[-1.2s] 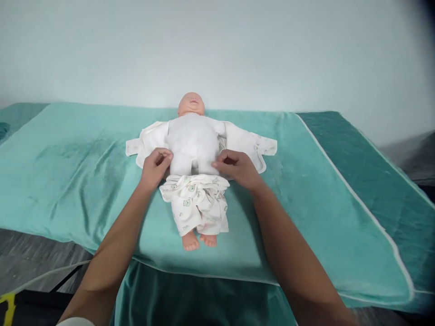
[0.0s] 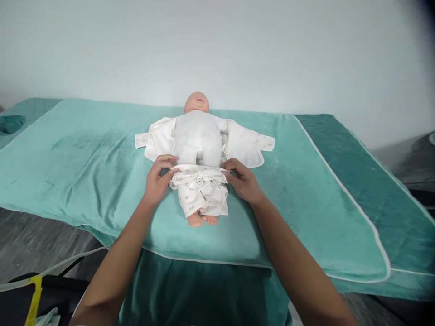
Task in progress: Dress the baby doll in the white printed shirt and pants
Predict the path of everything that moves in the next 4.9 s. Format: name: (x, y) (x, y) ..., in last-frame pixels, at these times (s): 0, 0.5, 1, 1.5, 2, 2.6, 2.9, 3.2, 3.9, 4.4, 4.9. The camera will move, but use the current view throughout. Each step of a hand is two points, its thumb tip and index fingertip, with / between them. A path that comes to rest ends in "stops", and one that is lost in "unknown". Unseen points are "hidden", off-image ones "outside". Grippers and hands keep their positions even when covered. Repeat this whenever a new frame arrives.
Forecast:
white printed baby pants: (201, 189) (199, 174) (199, 177) (199, 177) (198, 173) (199, 170) (198, 170) (195, 169) (195, 171) (201, 170) (201, 169)
left hand: (177, 169)/(175, 171) (178, 141)/(173, 143) (176, 143)/(171, 148) (176, 144)/(172, 149) (175, 138)/(170, 142) (185, 135)/(181, 131) (179, 130)/(174, 134) (174, 128)/(170, 132) (177, 138)/(181, 143) (176, 140)/(182, 142) (174, 140)/(178, 140)
right hand: (224, 172)/(228, 176) (222, 146)/(224, 150) (222, 168)/(228, 170) (220, 164)/(221, 166) (220, 144)/(217, 144) (217, 133)/(220, 137) (214, 130)/(216, 135) (212, 132)/(215, 140) (213, 150)/(216, 151) (212, 139)/(223, 144) (213, 132)/(214, 133)

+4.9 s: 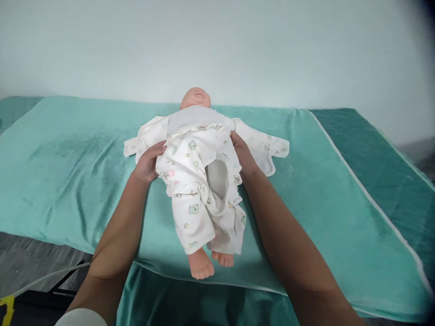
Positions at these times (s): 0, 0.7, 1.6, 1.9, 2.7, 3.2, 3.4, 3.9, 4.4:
white printed baby pants: (202, 183) (201, 180) (197, 180) (196, 181) (196, 180) (196, 179) (196, 179) (195, 177) (195, 173)
left hand: (169, 149)/(174, 148) (173, 152)/(177, 146) (175, 150)/(169, 150) (173, 144)/(169, 143) (179, 132)/(173, 132) (179, 121)/(179, 121) (181, 121)/(176, 130) (177, 119)/(174, 124) (173, 116)/(172, 118)

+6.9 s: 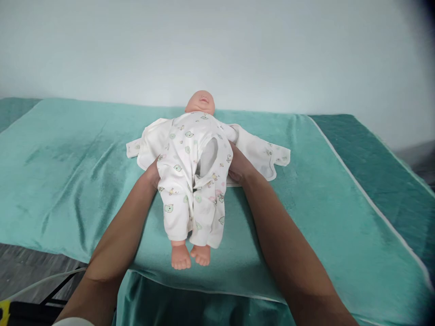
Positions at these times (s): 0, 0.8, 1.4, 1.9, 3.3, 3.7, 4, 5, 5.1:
white printed baby pants: hidden (204, 178) (201, 179) (201, 178) (196, 189) (198, 186) (203, 193) (199, 187) (200, 192)
baby doll: hidden (202, 145) (201, 144) (201, 147) (197, 153) stops

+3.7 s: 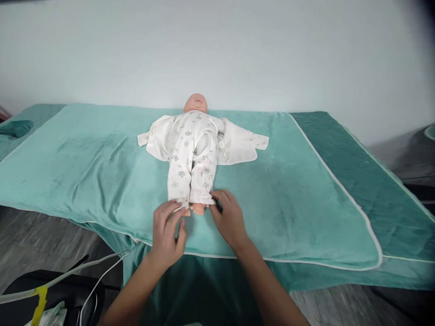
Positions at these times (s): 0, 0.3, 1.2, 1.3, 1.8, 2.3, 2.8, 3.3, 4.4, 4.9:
white printed baby pants: (193, 158) (195, 157) (195, 166) (197, 171) (196, 174) (194, 172) (192, 171) (192, 169) (189, 164) (188, 162)
left hand: (181, 217)/(185, 204) (204, 205)/(203, 193) (186, 123)/(185, 120) (189, 118)/(185, 117) (189, 120)/(183, 123) (177, 121)/(175, 123) (180, 119)/(175, 115) (178, 119)/(180, 117) (178, 171)/(171, 178) (157, 175)/(155, 189)
right hand: (212, 200)/(209, 197) (215, 203)/(211, 201) (208, 123)/(209, 120) (201, 119)/(204, 116) (197, 120)/(203, 119) (197, 117)/(204, 121) (201, 114)/(204, 115) (200, 116)/(194, 115) (196, 152)/(193, 149) (200, 153)/(193, 150)

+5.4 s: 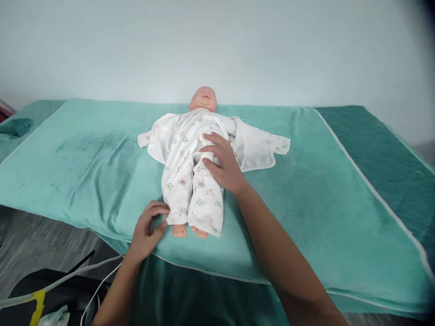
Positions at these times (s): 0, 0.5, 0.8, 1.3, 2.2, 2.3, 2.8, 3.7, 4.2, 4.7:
white printed baby pants: (194, 168) (197, 168) (197, 169) (196, 169) (197, 173) stops
left hand: (166, 219)/(169, 213) (182, 219)/(186, 218) (181, 223)/(182, 224) (165, 225)/(166, 224) (201, 231)/(201, 233) (195, 233)/(196, 236) (171, 181)/(171, 183) (185, 117)/(179, 121) (182, 121)/(188, 118) (178, 155)/(181, 148)
right hand: (205, 159)/(200, 154) (208, 212)/(204, 204) (183, 233)/(184, 228) (189, 239)/(184, 242) (218, 243)/(215, 246) (217, 243)/(215, 245) (218, 152)/(217, 151) (210, 114)/(213, 117) (211, 112)/(213, 115) (222, 144)/(220, 131)

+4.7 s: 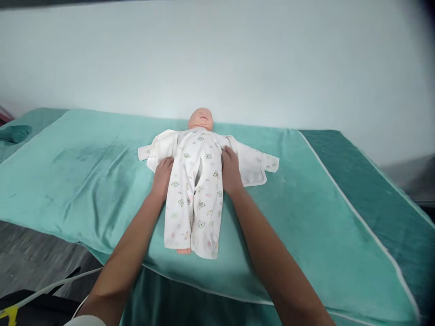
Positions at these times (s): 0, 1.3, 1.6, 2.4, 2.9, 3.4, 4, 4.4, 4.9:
white printed baby pants: (195, 190) (204, 185) (204, 185) (204, 191) (207, 184) (205, 190) stops
white printed baby shirt: (248, 161) (248, 161) (248, 161) (248, 161) (248, 161) (244, 160) (226, 147) (219, 155) (216, 153)
right hand: (219, 161)/(217, 148) (223, 183)/(219, 183) (226, 185)/(222, 191) (240, 180)/(239, 173) (225, 164)/(226, 153) (247, 171)/(256, 170) (222, 169)/(220, 162) (224, 185)/(225, 187) (223, 154)/(221, 158)

